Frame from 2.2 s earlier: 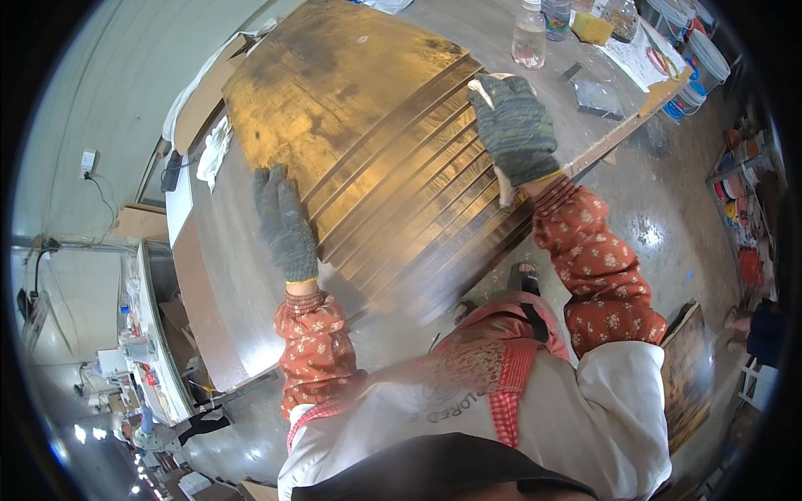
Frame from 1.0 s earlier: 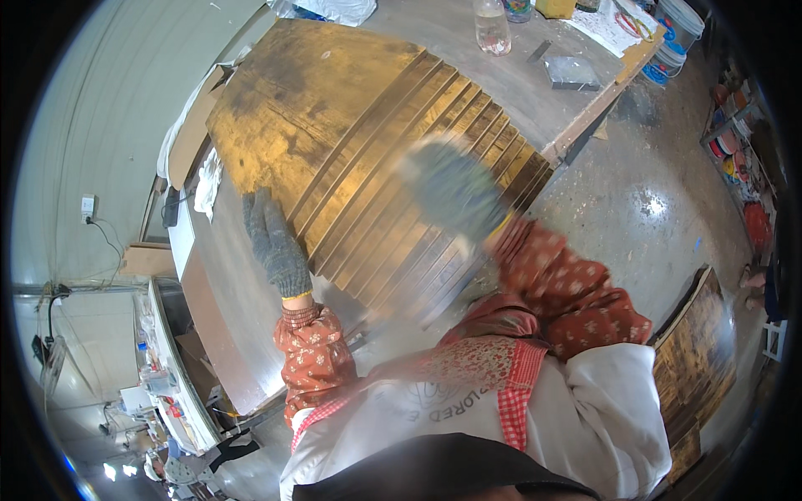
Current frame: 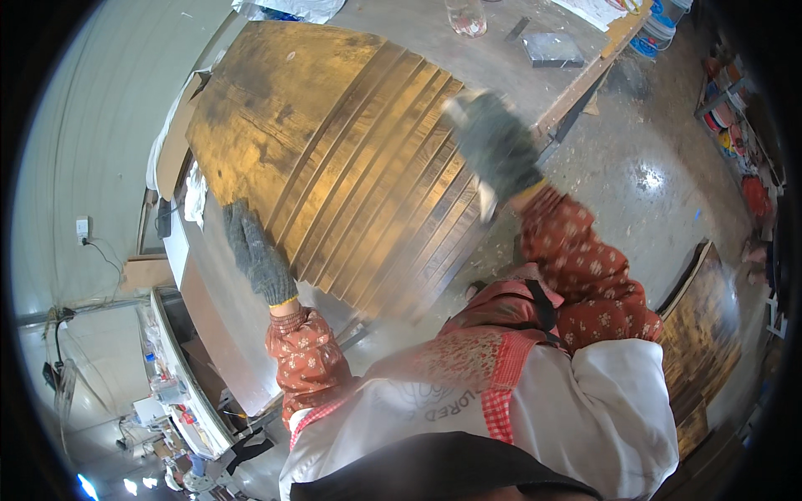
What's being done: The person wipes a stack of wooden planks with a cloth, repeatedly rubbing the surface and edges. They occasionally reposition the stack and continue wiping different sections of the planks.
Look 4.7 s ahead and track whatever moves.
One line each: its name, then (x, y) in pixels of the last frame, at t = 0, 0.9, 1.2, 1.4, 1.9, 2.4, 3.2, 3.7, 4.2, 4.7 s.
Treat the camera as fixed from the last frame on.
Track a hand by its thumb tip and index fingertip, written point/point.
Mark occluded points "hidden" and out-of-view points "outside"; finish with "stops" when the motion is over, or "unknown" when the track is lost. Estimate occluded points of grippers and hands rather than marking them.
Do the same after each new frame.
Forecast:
cream wiping cloth: (461, 110) (449, 132) (455, 168) (482, 114) (501, 115) (527, 119) (438, 147) (386, 210) (382, 201) (351, 286)
left hand: (252, 224)/(242, 207) (250, 225)/(240, 206) (252, 222)/(241, 205) (248, 222)/(239, 207) (249, 221)/(239, 208) (250, 227)/(240, 210) (507, 215)/(478, 170) (419, 219)/(362, 223) (377, 204)/(342, 212) (348, 270)/(335, 281)
right hand: (451, 128)/(446, 109) (442, 162)/(442, 141) (429, 205)/(425, 165) (474, 184)/(473, 120) (483, 140)/(481, 116) (520, 121)/(521, 107) (453, 155)/(421, 121) (442, 263)/(404, 233) (311, 116)/(283, 108) (317, 123)/(284, 118)

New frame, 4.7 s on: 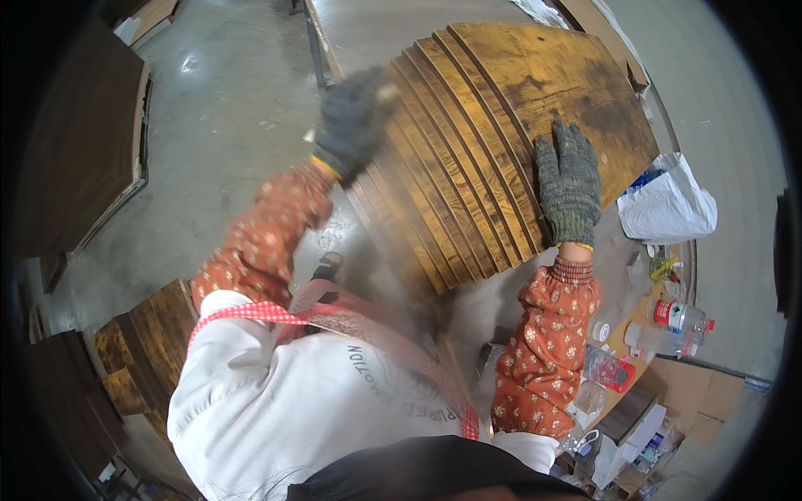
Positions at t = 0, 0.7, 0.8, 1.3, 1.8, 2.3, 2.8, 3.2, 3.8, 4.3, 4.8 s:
cream wiping cloth: (382, 94) (377, 85) (385, 74) (354, 127) (366, 103) (367, 101) (358, 151) (394, 175) (413, 240) (464, 278) (530, 310)
small clear plastic bottle with white cap: (598, 332) (598, 332) (598, 332) (598, 332) (598, 332) (598, 332) (598, 332) (598, 332) (549, 303) (560, 353) (559, 322)
left hand: (399, 99)/(394, 83) (365, 93)/(391, 65) (365, 79)/(393, 51) (393, 156)/(409, 131) (361, 123)/(376, 96) (360, 121)/(370, 94) (372, 167)/(386, 144) (389, 172)/(402, 149) (409, 207)/(429, 196) (482, 274)/(485, 256) (561, 293)/(566, 286)
right hand: (540, 144)/(561, 122) (552, 150)/(569, 134) (553, 149)/(570, 134) (558, 152)/(574, 140) (558, 152)/(575, 141) (555, 149)/(571, 139) (546, 247)/(566, 231) (556, 318)/(601, 345) (528, 288)/(563, 270) (510, 298)/(509, 262) (526, 315)/(570, 289)

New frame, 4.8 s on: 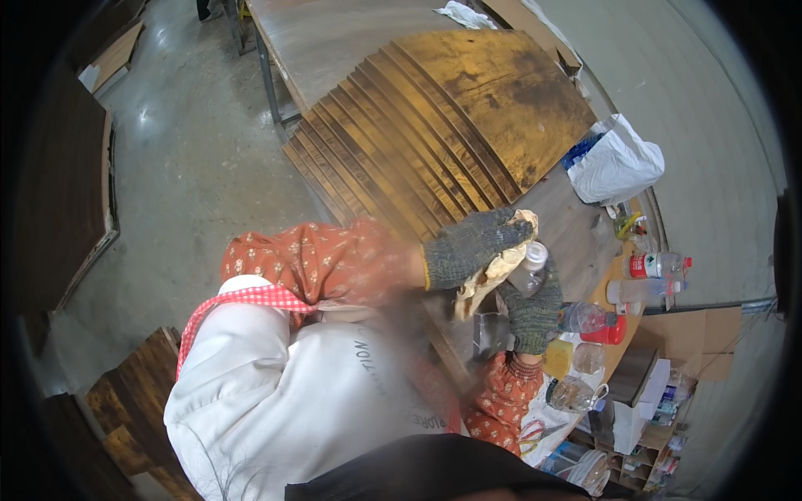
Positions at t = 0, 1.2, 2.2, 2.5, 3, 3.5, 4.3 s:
cream wiping cloth: (499, 266) (449, 138) (440, 126) (371, 60) (347, 39) (335, 35) (349, 101)
small clear plastic bottle with white cap: (529, 271) (586, 276) stops
left hand: (522, 242)/(526, 238) (491, 162)/(497, 141) (479, 155)/(472, 146) (449, 65)/(437, 68) (355, 36)/(352, 31) (352, 37)/(345, 40) (393, 115)/(397, 102)
right hand: (498, 278)/(534, 246) (520, 136)/(539, 124) (511, 136)/(531, 124) (515, 136)/(536, 125) (519, 138)/(538, 127) (522, 138)/(540, 127) (527, 140)/(543, 130)

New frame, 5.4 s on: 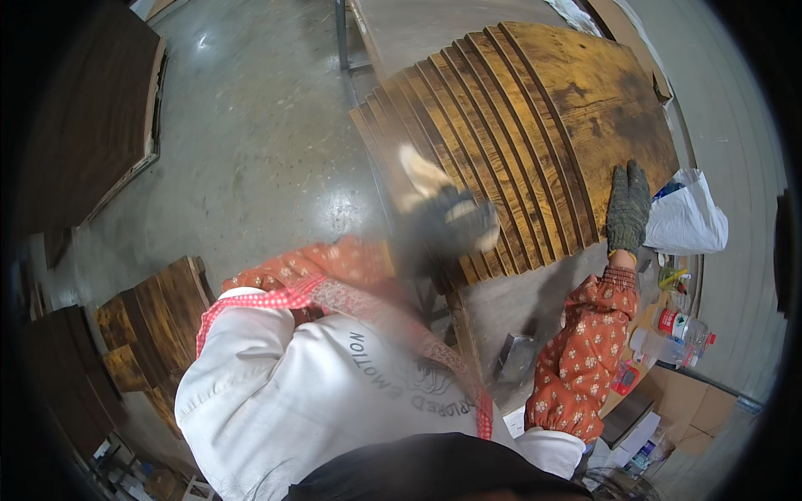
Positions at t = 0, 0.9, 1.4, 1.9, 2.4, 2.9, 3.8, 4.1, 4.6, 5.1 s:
cream wiping cloth: (436, 188) (373, 94) (373, 139) (372, 315) (457, 296) (471, 305) (517, 302) (513, 192) (484, 163) (547, 204)
left hand: (466, 224)/(479, 189) (388, 112)/(392, 87) (391, 173)/(404, 150) (434, 238)/(458, 221) (465, 322)/(493, 304) (469, 343)/(501, 321) (501, 336)/(551, 293) (511, 176)/(564, 116) (453, 143)/(519, 113) (494, 37)/(516, 8)

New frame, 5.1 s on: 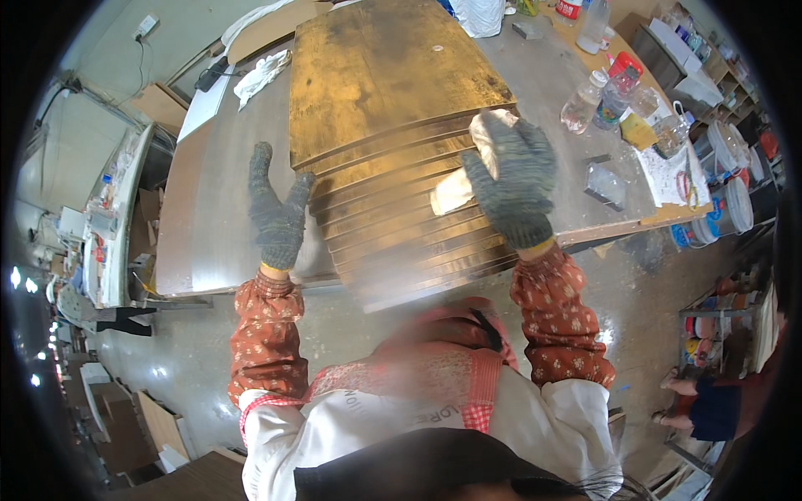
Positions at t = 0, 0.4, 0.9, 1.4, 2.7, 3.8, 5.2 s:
cream wiping cloth: (479, 157) (481, 151) (411, 157) (440, 158) (519, 185) (529, 192) (429, 285)
left hand: (303, 176)/(269, 149) (294, 120)/(286, 97) (392, 101)/(398, 77) (390, 101)/(395, 80) (380, 90)/(386, 76) (377, 89)/(382, 76) (375, 85)/(380, 72)
right hand: (472, 160)/(487, 125) (456, 167)/(487, 132) (395, 192)/(391, 160) (451, 184)/(455, 150) (496, 206)/(507, 181) (505, 209)/(524, 193) (415, 294)/(415, 284)

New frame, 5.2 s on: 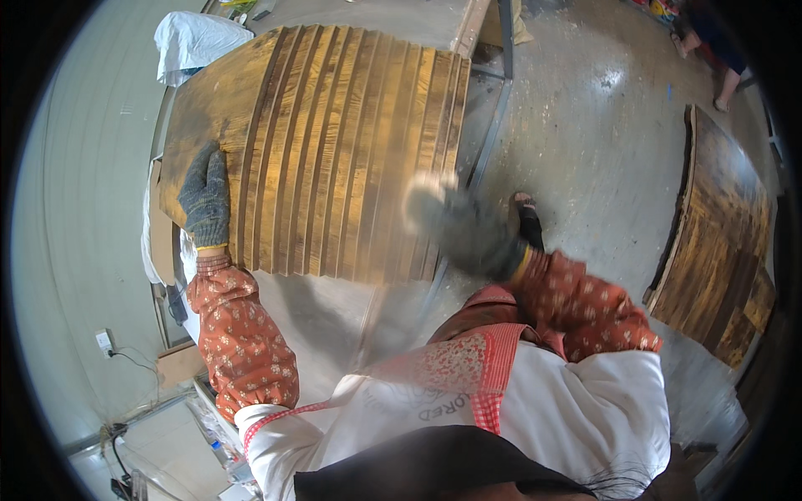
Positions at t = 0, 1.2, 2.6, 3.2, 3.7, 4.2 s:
stack of wooden planks: (313, 153) (313, 153) (313, 153) (307, 178) (318, 181) (323, 181)
cream wiping cloth: (429, 194) (448, 61) (457, 62) (427, 61) (435, 70) (449, 87)
left hand: (216, 156)/(211, 147) (221, 148)/(213, 136) (372, 190)/(367, 152) (407, 266)/(387, 267) (398, 275)/(397, 278) (353, 278)/(330, 270)
right hand: (432, 215)/(419, 208) (437, 52)/(435, 42) (449, 54)/(459, 34) (421, 72)/(417, 40) (431, 87)/(424, 54) (446, 98)/(440, 71)

